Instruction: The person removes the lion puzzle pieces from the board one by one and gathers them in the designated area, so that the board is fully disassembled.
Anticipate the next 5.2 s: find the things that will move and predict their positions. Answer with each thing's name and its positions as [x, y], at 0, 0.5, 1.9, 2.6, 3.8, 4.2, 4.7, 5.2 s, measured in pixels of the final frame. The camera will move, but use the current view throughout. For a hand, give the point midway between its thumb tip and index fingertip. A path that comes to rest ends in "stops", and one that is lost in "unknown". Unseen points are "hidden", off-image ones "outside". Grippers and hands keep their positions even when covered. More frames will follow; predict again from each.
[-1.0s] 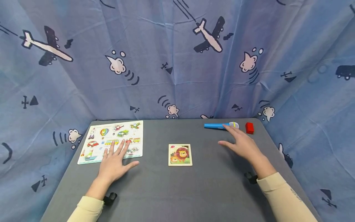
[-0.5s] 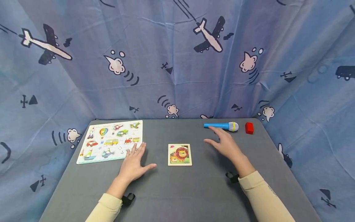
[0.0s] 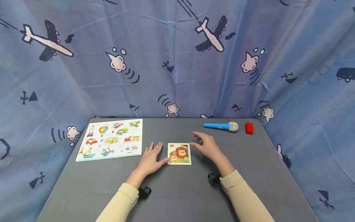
cream puzzle piece with red spot: [172, 147] [172, 147] [173, 146] [173, 146] [187, 139] [195, 140] [203, 143] [204, 145]
right hand: [196, 138] [183, 143] [178, 147] [179, 145] [193, 137] [201, 137] [209, 140] [210, 142]

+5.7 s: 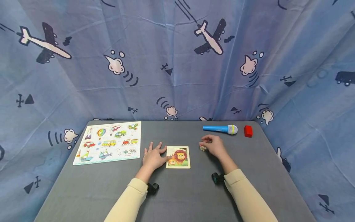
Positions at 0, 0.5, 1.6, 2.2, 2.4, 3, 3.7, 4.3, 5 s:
cream puzzle piece with mane top: [178, 150] [178, 150] hidden [177, 150] [177, 149] [179, 146] [191, 141] [205, 140] [212, 145]
right hand: [207, 141] [198, 140] [179, 150] [179, 152] [179, 151] [183, 145] [196, 140] [211, 139] [219, 143]

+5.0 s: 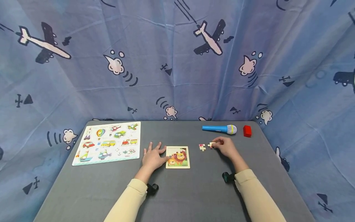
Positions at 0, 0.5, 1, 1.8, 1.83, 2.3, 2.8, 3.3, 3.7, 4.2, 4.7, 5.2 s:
puzzle piece with dark leaf: [184, 150] [184, 150] [184, 150] [184, 150] [184, 150] [184, 150] [184, 151] [184, 151] [185, 149] [192, 147] [202, 144] [212, 145]
right hand: [218, 143] [219, 142] [215, 137] [213, 142] [212, 142] [193, 147] [186, 152] [187, 153] [188, 148] [196, 143] [208, 141] [219, 141]

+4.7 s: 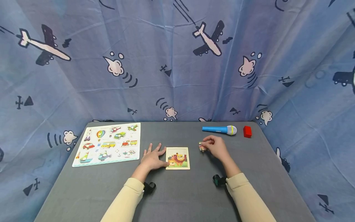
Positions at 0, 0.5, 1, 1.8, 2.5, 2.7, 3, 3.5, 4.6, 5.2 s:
puzzle piece with dark leaf: [202, 144] [212, 145] [222, 146] stops
right hand: [208, 142] [219, 141] [228, 142] [227, 140] [212, 141] [207, 142] [199, 145] [188, 149] [177, 157] [178, 154]

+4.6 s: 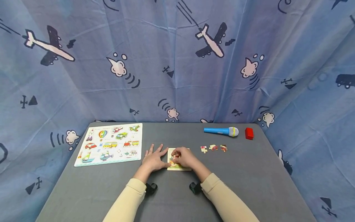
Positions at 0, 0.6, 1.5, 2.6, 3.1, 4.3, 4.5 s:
green and orange puzzle piece: [173, 158] [174, 156] [196, 152] [205, 158] stops
right hand: [178, 158] [179, 155] [204, 151] [214, 155] [208, 149] [183, 155] [183, 156]

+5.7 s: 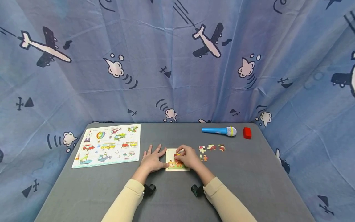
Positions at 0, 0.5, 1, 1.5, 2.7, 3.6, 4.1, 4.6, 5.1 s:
orange lion mane puzzle piece: [179, 155] [187, 150] [205, 151] [213, 156] hidden [214, 156] stops
brown and green puzzle piece: [184, 159] [184, 159] [184, 159] [184, 159] [184, 159] [184, 158] [183, 157] [184, 156] [193, 153]
right hand: [182, 154] [191, 147] [209, 150] [217, 153] [208, 149] [186, 157] [186, 159] [185, 157] [197, 150]

